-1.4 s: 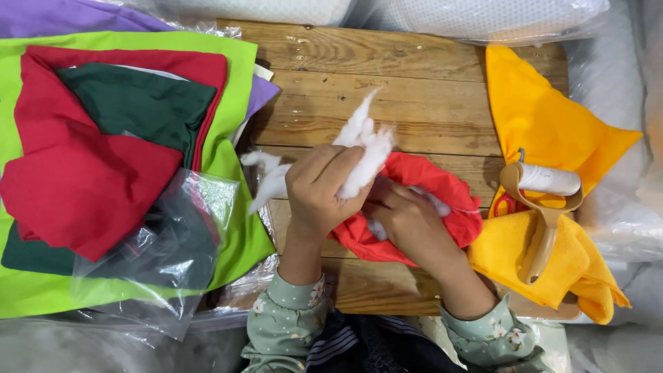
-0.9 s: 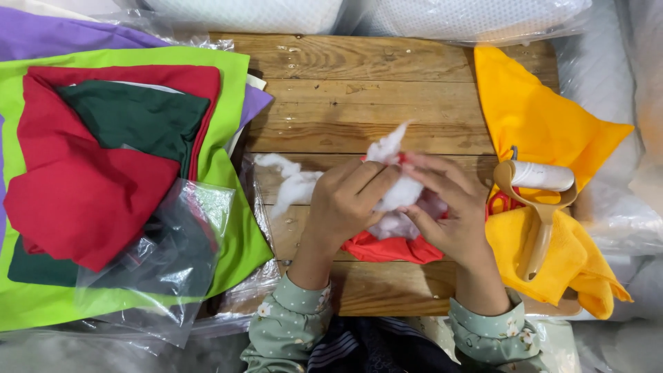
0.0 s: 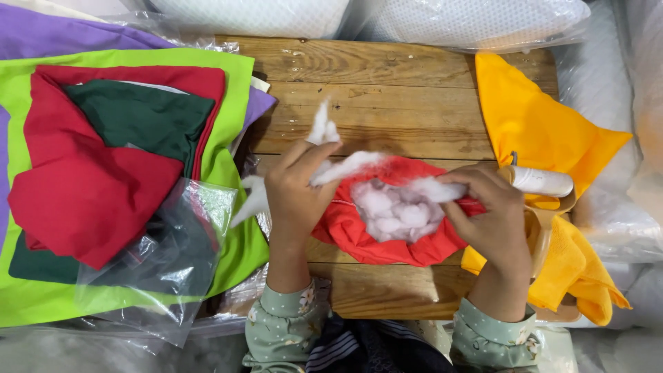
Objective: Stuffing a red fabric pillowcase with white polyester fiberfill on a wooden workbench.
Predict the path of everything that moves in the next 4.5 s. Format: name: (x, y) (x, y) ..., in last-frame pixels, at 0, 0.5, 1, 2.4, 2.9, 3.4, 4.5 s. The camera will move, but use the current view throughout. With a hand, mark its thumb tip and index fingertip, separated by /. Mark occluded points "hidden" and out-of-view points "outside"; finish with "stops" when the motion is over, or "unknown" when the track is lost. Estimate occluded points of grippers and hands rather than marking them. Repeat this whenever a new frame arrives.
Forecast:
red fabric pillowcase: (394, 211) (408, 217) (404, 216) (405, 212) (405, 212) (403, 211) (399, 210)
clump of white fiberfill: (331, 161) (360, 194) (365, 198) (366, 220) (276, 210) (329, 207) (323, 200)
left hand: (341, 162)/(339, 146) (369, 196)/(359, 195) (373, 194)/(361, 197) (393, 223)/(387, 209) (278, 200)/(253, 204) (345, 213)/(328, 213) (340, 208)/(324, 207)
right hand: (442, 195)/(440, 180) (387, 226)/(377, 217) (365, 240)/(365, 231) (399, 218)/(408, 212) (465, 192)/(479, 192) (395, 204)/(424, 204) (380, 216)/(376, 211)

